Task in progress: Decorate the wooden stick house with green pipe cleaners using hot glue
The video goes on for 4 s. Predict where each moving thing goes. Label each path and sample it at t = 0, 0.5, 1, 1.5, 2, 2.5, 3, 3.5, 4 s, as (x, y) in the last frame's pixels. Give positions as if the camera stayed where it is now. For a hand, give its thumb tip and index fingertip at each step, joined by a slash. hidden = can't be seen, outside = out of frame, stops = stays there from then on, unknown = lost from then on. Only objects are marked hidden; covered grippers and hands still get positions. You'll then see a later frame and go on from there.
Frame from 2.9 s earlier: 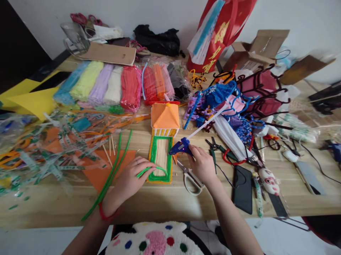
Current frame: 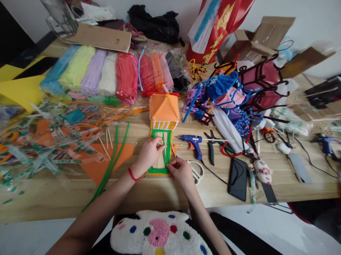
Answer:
left hand: (165, 147)/(163, 144) (165, 146)/(164, 144) (164, 148)/(163, 144) (165, 159)/(167, 154) (165, 159)/(170, 153) (167, 156)/(170, 154) (167, 156)/(169, 156) (167, 155)/(170, 155) (158, 153)/(168, 155)

